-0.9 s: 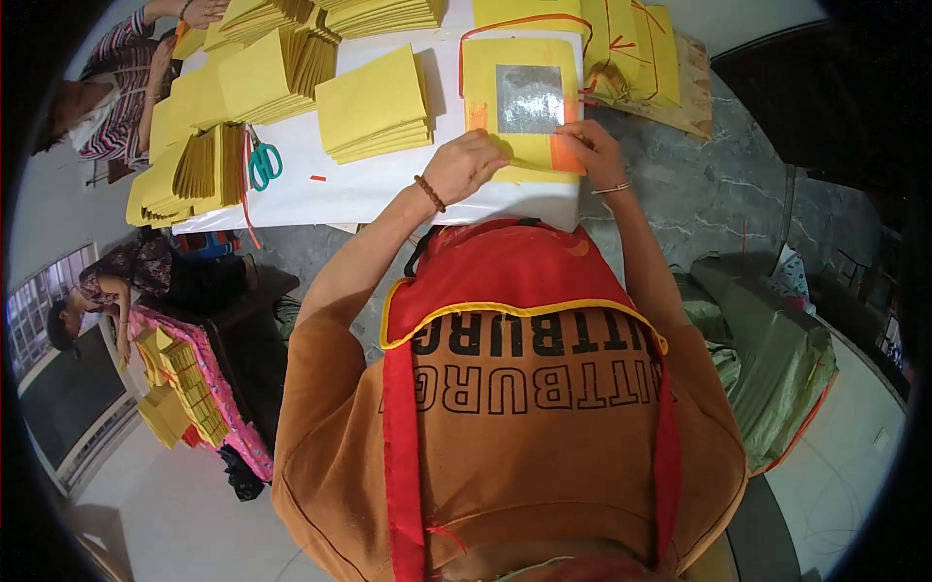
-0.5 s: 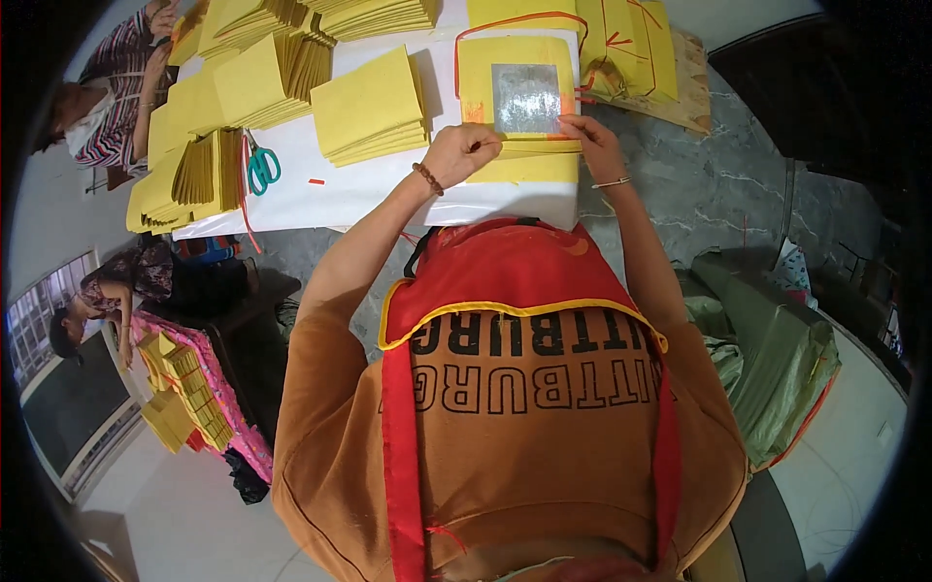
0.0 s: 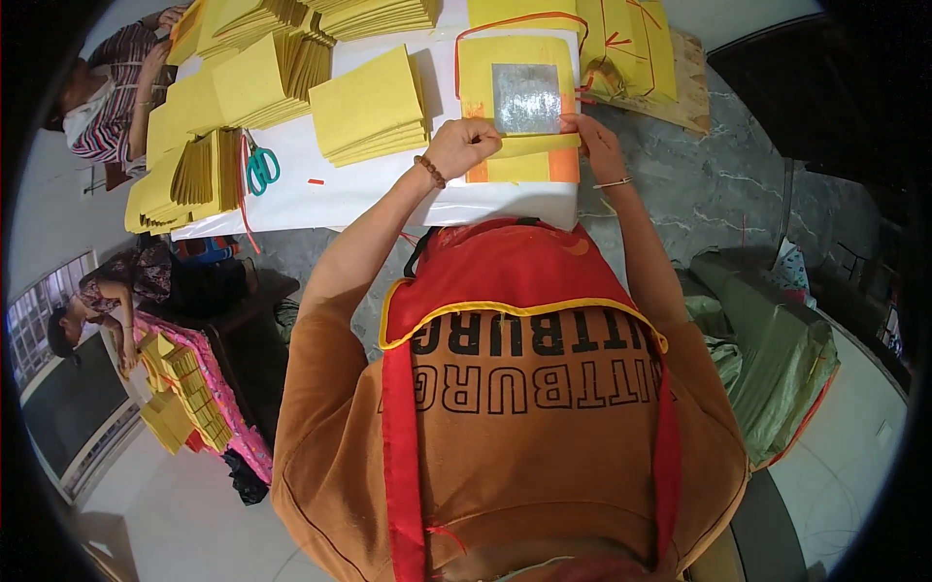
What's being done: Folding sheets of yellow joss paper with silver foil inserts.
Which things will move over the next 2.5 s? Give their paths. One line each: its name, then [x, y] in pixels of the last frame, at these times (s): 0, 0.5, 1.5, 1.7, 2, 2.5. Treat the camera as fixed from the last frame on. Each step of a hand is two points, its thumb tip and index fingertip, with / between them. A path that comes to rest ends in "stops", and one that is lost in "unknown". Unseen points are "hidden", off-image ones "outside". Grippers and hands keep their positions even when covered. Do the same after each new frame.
yellow joss paper sheet with silver foil: [527, 144] [534, 129] [521, 128] stops
left hand: [496, 144]/[493, 148] [492, 156]/[501, 123] [477, 140]/[481, 144] [474, 136]/[473, 138] [475, 134]/[467, 121] [533, 153]/[532, 112]
right hand: [575, 123]/[561, 118] [565, 141]/[563, 132] [559, 148]/[576, 115] [553, 141]/[563, 112] stops

